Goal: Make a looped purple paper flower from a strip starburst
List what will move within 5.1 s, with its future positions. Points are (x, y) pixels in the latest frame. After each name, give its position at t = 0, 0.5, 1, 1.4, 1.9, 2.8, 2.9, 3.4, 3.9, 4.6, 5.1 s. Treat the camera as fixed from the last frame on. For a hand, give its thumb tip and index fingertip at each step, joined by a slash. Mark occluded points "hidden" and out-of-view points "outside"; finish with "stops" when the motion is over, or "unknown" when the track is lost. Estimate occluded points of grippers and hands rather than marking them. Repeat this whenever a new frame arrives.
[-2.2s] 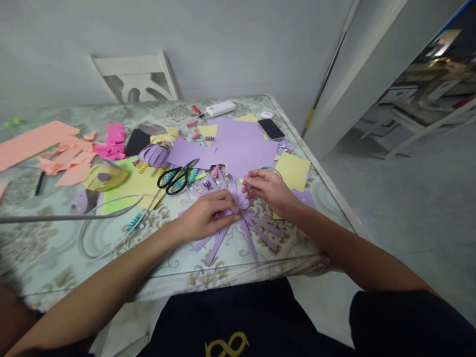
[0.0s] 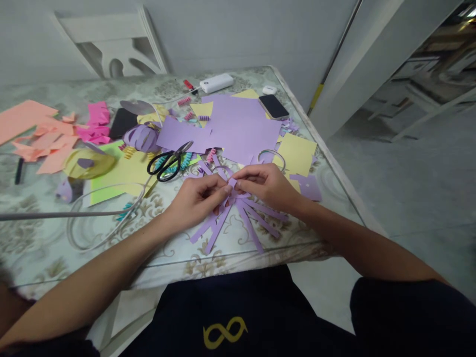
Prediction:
left hand: (232, 188)/(226, 201) (234, 195)/(229, 199) (237, 193)/(233, 200) (238, 193)/(232, 200) (237, 192)/(230, 200) (235, 192)/(229, 203) (235, 192)/(229, 203) (235, 191)/(227, 202) (234, 191)/(232, 199) (235, 194)/(230, 201) (238, 198)/(232, 204)
right hand: (236, 184)/(231, 183) (234, 184)/(232, 180) (238, 190)/(235, 188) (238, 191)/(233, 190) (238, 192)/(232, 190) (237, 193)/(230, 191) (237, 193)/(230, 191) (236, 196)/(229, 193) (234, 192)/(237, 188) (235, 188)/(237, 190) (235, 188)/(237, 193)

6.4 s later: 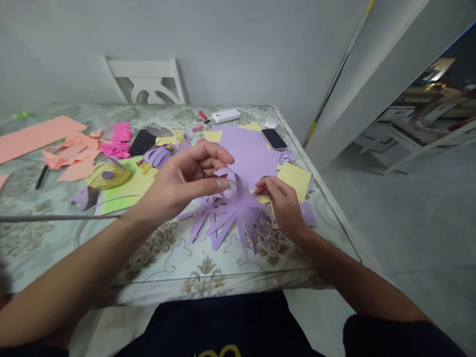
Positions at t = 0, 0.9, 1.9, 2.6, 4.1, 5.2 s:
purple paper strip starburst: (237, 205) (217, 222) (212, 218) stops
black-handled scissors: (180, 180) (180, 180) (180, 180) (186, 179) (194, 171) (193, 182)
left hand: (231, 186)/(229, 165) (227, 199)/(232, 189) (213, 179)/(218, 173) (185, 182)/(193, 176) (183, 175)/(179, 175) (184, 184)/(177, 185)
right hand: (265, 178)/(257, 186) (257, 185)/(257, 179) (228, 171)/(225, 159) (259, 187)/(260, 173) (214, 213)/(210, 203) (224, 214)/(219, 214)

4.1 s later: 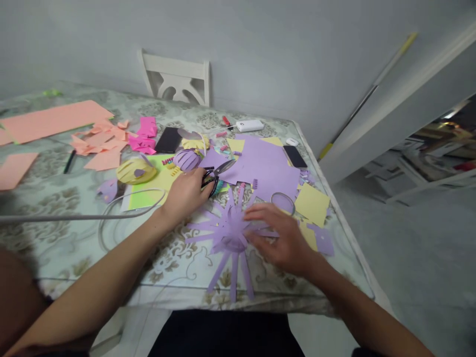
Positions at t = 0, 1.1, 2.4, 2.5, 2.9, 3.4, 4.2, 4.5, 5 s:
black-handled scissors: (213, 176) (210, 185) (219, 183) (219, 183) (219, 182) (219, 187) (222, 203) (223, 207) (223, 207)
thin white tape roll: (283, 203) (283, 203) (283, 203) (283, 201) (280, 202) (280, 193) (265, 206) (264, 206) (264, 209)
left hand: (210, 182)/(205, 180) (208, 190)/(200, 189) (218, 191)/(214, 183) (219, 191)/(214, 183) (219, 191)/(216, 183) (227, 194)/(216, 190) (221, 204)/(218, 200) (223, 207)/(222, 201) (222, 209)/(223, 200)
right hand: (246, 230)/(242, 219) (250, 229)/(245, 228) (268, 206)/(264, 204) (275, 200)/(275, 192) (274, 209)/(272, 191) (276, 201)/(277, 182) (261, 221)/(264, 195) stops

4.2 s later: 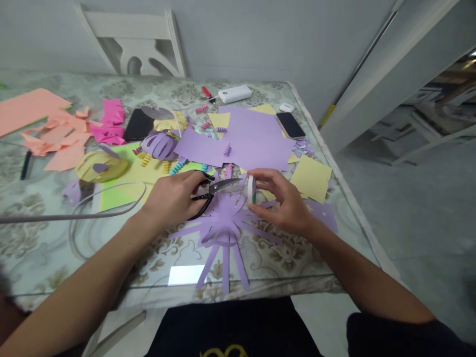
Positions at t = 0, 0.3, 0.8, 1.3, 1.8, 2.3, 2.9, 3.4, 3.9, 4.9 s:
right hand: (249, 207)/(250, 176) (249, 205)/(251, 175) (248, 205)/(251, 176) (249, 203)/(249, 180) (248, 204)/(248, 181) (248, 203)/(247, 180) (249, 201)/(246, 179) (253, 195)/(244, 183) (255, 192)/(247, 189) (254, 195)/(252, 173)

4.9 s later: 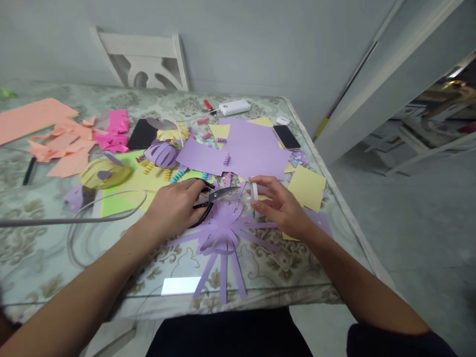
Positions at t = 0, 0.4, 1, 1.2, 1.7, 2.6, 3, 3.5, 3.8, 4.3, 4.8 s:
black-handled scissors: (211, 197) (211, 197) (211, 198) (212, 198) (215, 201) (215, 203) (215, 201) (192, 172) (193, 180) (188, 184) (188, 184)
thin white tape roll: (255, 196) (253, 198) (250, 197) (250, 198) (246, 204) (243, 207) (246, 205) (265, 187) (268, 192) stops
small piece of white tape: hidden hidden hidden hidden hidden hidden hidden hidden (256, 183) (230, 198) (225, 203)
left hand: (203, 201)/(202, 194) (202, 202)/(201, 196) (202, 204)/(201, 197) (203, 204)/(201, 200) (205, 206)/(205, 202) (206, 206)/(206, 205) (206, 204)/(205, 201) (186, 183)/(181, 176) (190, 184)/(186, 177) (226, 205)/(227, 200) (224, 206)/(221, 210)
right hand: (252, 203)/(251, 182) (250, 205)/(249, 184) (248, 207)/(247, 185) (248, 208)/(247, 190) (244, 213)/(241, 194) (242, 219)/(236, 199) (244, 217)/(240, 203) (262, 198)/(258, 182) (260, 193)/(257, 186) (250, 232)/(232, 197) (243, 243)/(226, 203)

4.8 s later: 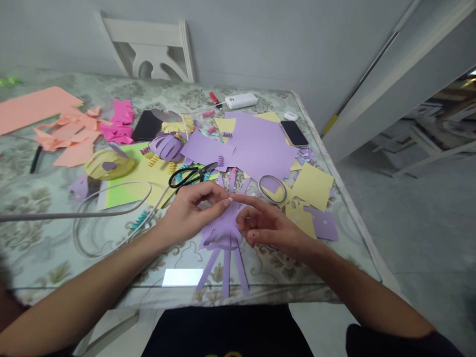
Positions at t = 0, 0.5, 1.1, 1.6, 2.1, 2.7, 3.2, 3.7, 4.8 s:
small piece of white tape: (231, 198) (226, 200) (233, 210) (236, 212) (237, 212) (236, 213) (237, 216) (238, 218) (237, 220)
left hand: (229, 202)/(227, 205) (223, 201)/(222, 205) (232, 210)/(230, 216) (232, 214)/(231, 218) (231, 214)/(232, 218) (238, 216)/(228, 221) (238, 213)/(231, 217) (237, 219)/(230, 227) (230, 223)/(231, 227)
right hand: (248, 239)/(232, 199) (222, 248)/(221, 245) (236, 217)/(238, 216) (238, 217)/(239, 218) (238, 217)/(237, 217) (238, 218)/(235, 219) (238, 218)/(239, 219) (239, 222)/(240, 224) (239, 222)/(239, 225)

